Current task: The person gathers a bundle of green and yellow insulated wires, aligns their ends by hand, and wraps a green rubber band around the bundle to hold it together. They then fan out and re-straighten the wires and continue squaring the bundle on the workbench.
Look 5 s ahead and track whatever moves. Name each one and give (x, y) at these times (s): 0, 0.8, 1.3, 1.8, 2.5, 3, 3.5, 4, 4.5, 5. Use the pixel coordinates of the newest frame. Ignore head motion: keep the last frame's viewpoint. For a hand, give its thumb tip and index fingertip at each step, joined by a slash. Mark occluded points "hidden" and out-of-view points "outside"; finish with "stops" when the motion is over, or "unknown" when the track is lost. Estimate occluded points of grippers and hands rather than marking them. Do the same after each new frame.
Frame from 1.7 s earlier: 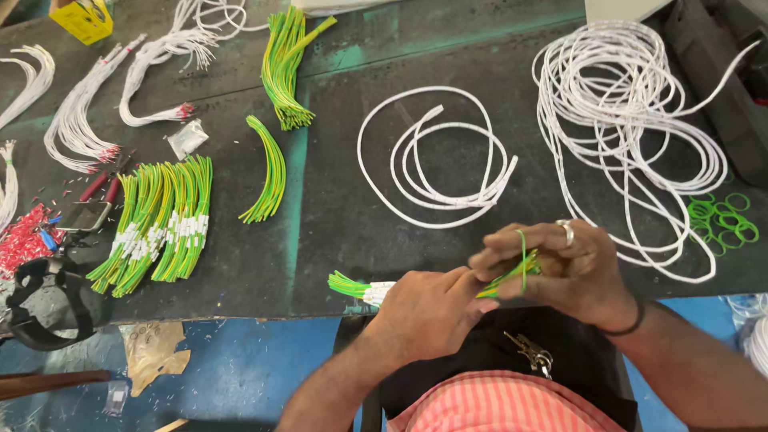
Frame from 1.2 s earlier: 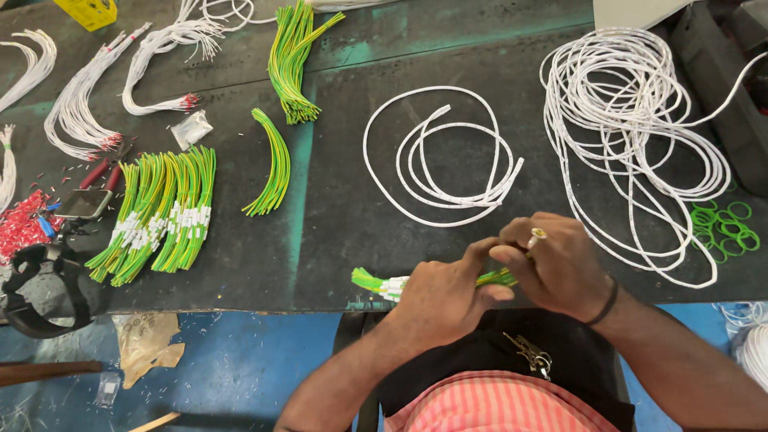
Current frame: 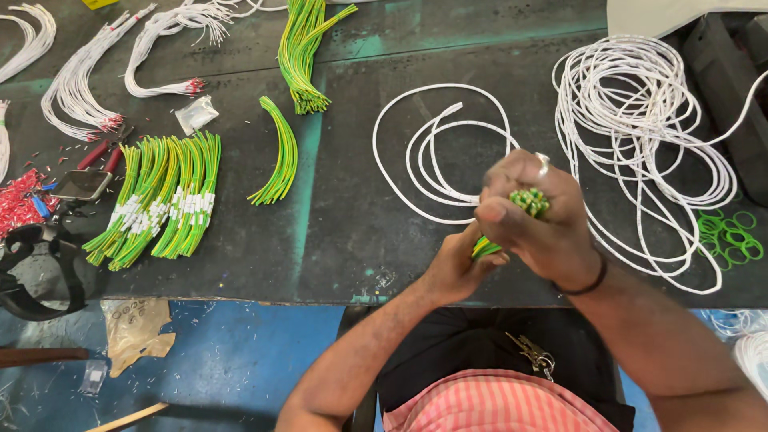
green-yellow wire bundle with white sleeves: (494, 240) (471, 232) (458, 225) (472, 236) (462, 240) (487, 242) (554, 211) (296, 172) (215, 178) (217, 184)
small curved green-yellow wire bundle: (287, 151) (287, 151) (287, 151) (287, 151) (287, 151) (287, 151) (287, 151) (287, 151) (287, 151) (310, 159)
left hand: (502, 260)/(502, 231) (476, 254)/(477, 238) (472, 245)/(460, 221) (484, 262)/(484, 239) (480, 257)/(482, 237) (491, 272)/(493, 260) (517, 270)/(501, 238) (301, 210)/(271, 193) (243, 183)/(236, 182) (313, 179)/(298, 172)
right hand: (493, 211)/(494, 203) (440, 236)/(473, 251) (421, 246)/(433, 241) (436, 228)/(452, 226) (432, 268)/(421, 228) (456, 250)/(473, 245) (550, 194)/(548, 210) (672, 102)/(670, 127) (626, 165)/(635, 179) (522, 242)/(525, 243)

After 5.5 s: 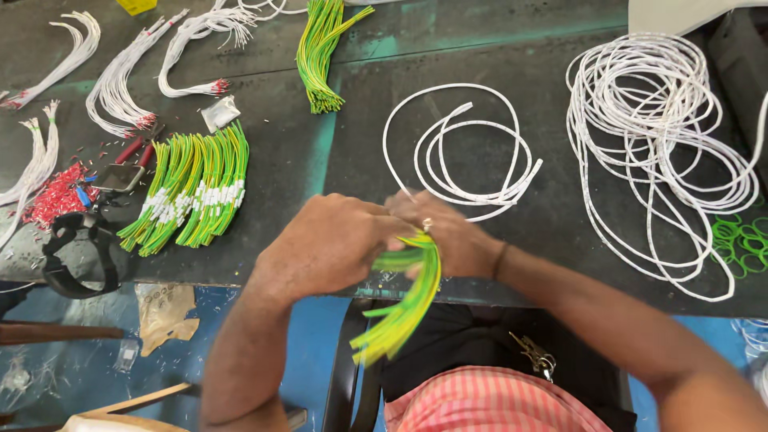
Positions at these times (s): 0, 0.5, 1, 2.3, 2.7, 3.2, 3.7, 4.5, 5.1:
small curved green-yellow wire bundle: (426, 270) (448, 193) (429, 241) (419, 184) (419, 176) (424, 178) (423, 180) (430, 182) (432, 181)
left hand: (375, 248)/(402, 225) (448, 265)/(429, 239) (392, 265)/(383, 226) (462, 179)/(449, 171) (458, 185)/(451, 166) (460, 190)/(452, 180) (462, 194)/(451, 184) (461, 194)/(452, 183) (456, 194)/(456, 182)
right hand: (419, 268)/(405, 216) (430, 204)/(437, 219) (454, 184)/(445, 194) (486, 193)/(487, 182) (493, 184)/(500, 179) (495, 182)/(498, 165) (501, 178)/(495, 170) (474, 193)/(473, 188) (494, 178)/(490, 173)

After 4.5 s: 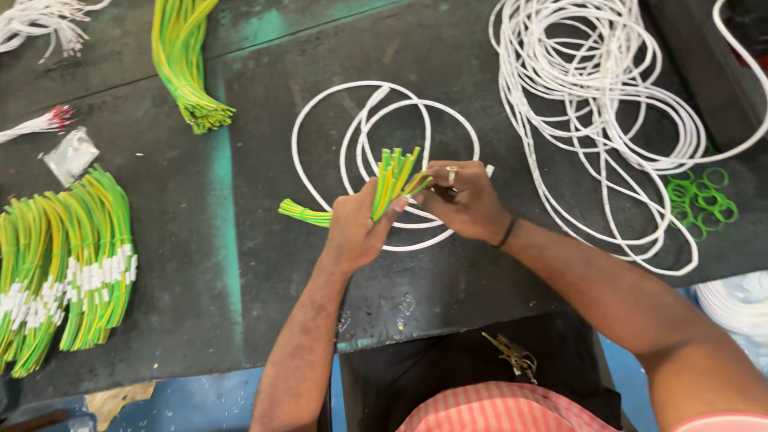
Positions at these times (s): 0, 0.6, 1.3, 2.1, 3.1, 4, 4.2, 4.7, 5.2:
small curved green-yellow wire bundle: (364, 217) (363, 220) (363, 219) (347, 219) (354, 218) (363, 219) stops
left hand: (404, 201)/(391, 187) (398, 205)/(396, 188) (399, 204)/(395, 192) (384, 200)/(369, 197) (393, 199)/(388, 183) (405, 203)/(391, 194) (407, 204)/(394, 190) (414, 201)/(397, 195) (407, 200)/(395, 193)
right hand: (418, 196)/(415, 191) (436, 175)/(431, 170) (441, 166)/(434, 161) (397, 211)/(391, 205) (437, 159)/(428, 142) (442, 160)/(440, 150) (449, 165)/(440, 157) (423, 198)/(424, 181) (453, 146)/(443, 138)

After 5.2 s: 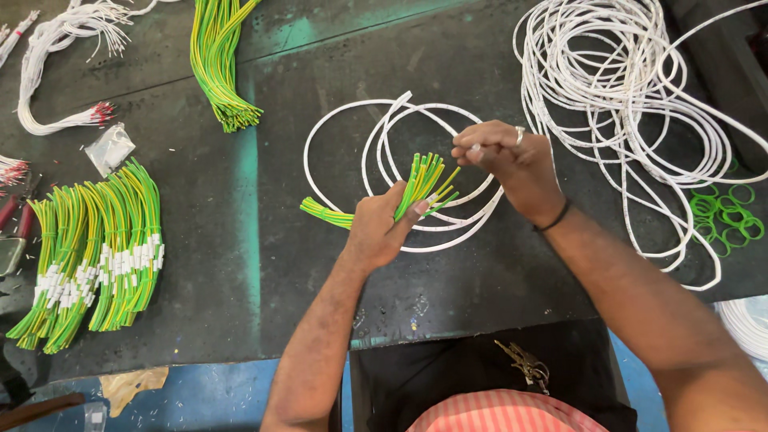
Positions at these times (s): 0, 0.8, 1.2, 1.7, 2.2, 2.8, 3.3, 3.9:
right hand: (473, 153)/(463, 144) (459, 165)/(456, 161) (444, 194)/(443, 190) (471, 162)/(462, 155) (462, 165)/(461, 154) (468, 172)/(468, 167) (454, 202)/(449, 182) (464, 163)/(461, 147)

